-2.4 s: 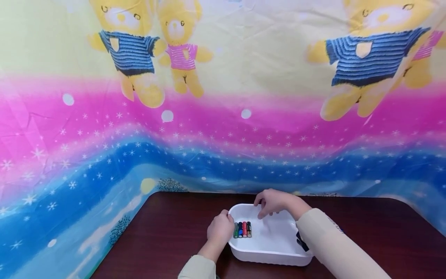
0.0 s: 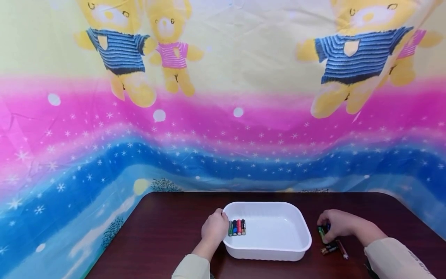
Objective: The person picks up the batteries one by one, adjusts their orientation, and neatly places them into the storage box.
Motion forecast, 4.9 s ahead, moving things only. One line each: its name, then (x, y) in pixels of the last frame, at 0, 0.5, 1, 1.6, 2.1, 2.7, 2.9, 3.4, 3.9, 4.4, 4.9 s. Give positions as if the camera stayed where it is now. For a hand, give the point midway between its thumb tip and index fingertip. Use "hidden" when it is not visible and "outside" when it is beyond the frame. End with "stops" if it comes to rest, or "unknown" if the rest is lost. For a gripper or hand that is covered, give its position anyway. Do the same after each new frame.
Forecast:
light green battery: (322, 233) (319, 231) (320, 231) (315, 225) (313, 208) (309, 201) (308, 199) (299, 195) (287, 191) (278, 188) (271, 186)
right hand: (325, 234) (322, 234) (323, 235) (318, 228) (316, 211) (312, 204) (311, 201) (301, 197) (289, 191) (281, 188) (273, 188)

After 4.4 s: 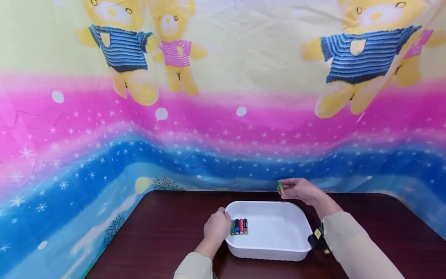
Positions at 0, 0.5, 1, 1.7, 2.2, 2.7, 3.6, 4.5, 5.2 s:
light green battery: (281, 188) (273, 186) (269, 191) (266, 197) (262, 203) (259, 211) (255, 223) (251, 226) (250, 226)
right hand: (283, 188) (275, 188) (272, 191) (268, 199) (264, 206) (262, 214) (257, 226) (253, 229) (252, 228)

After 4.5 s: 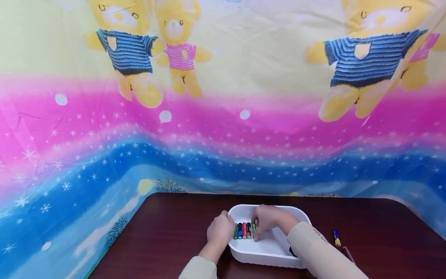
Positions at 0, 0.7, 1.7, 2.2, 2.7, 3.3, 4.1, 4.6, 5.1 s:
blue and yellow battery: (337, 238) (337, 238) (337, 238) (337, 238) (337, 238) (336, 237) (337, 237) (329, 222) (319, 205)
right hand: (256, 233) (254, 232) (273, 212) (301, 210) (330, 223) (337, 238) (337, 240) (331, 225) (321, 208)

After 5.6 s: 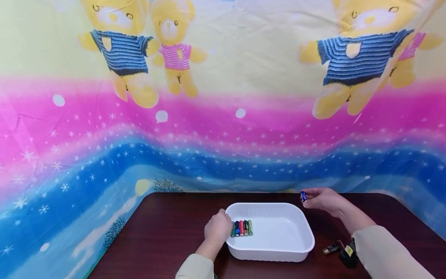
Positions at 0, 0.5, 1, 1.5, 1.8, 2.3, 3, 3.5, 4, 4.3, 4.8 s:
blue and yellow battery: (304, 198) (296, 195) (289, 194) (282, 193) (279, 192) (275, 186) (265, 197) (260, 204) (258, 215) (257, 220) (256, 224)
right hand: (305, 199) (297, 197) (289, 195) (283, 193) (280, 193) (276, 186) (266, 197) (261, 206) (259, 218) (258, 225) (256, 228)

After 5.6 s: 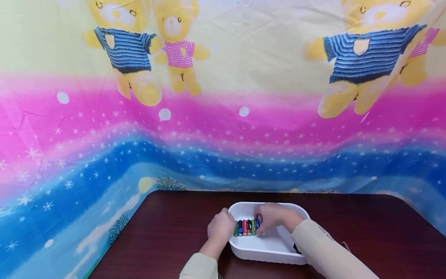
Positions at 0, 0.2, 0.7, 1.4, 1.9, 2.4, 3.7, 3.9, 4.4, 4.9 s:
black and copper battery: hidden hidden hidden (336, 252) (336, 252) (336, 252) (332, 245) stops
right hand: (259, 229) (258, 229) (260, 216) (298, 204) (320, 219) (339, 246) (338, 246) (334, 244) stops

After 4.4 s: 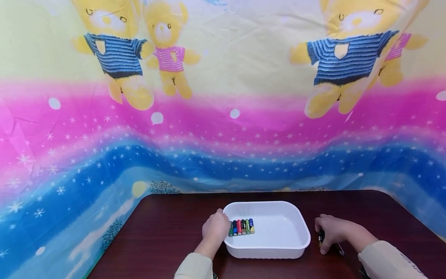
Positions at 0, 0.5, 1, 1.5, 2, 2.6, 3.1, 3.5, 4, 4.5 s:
black and copper battery: (321, 239) (320, 237) (314, 228) (310, 213) (304, 206) (295, 198) (287, 195) (283, 192) (276, 190) (270, 187)
right hand: (323, 242) (322, 241) (316, 232) (311, 215) (305, 207) (296, 199) (289, 195) (284, 193) (277, 192) (272, 188)

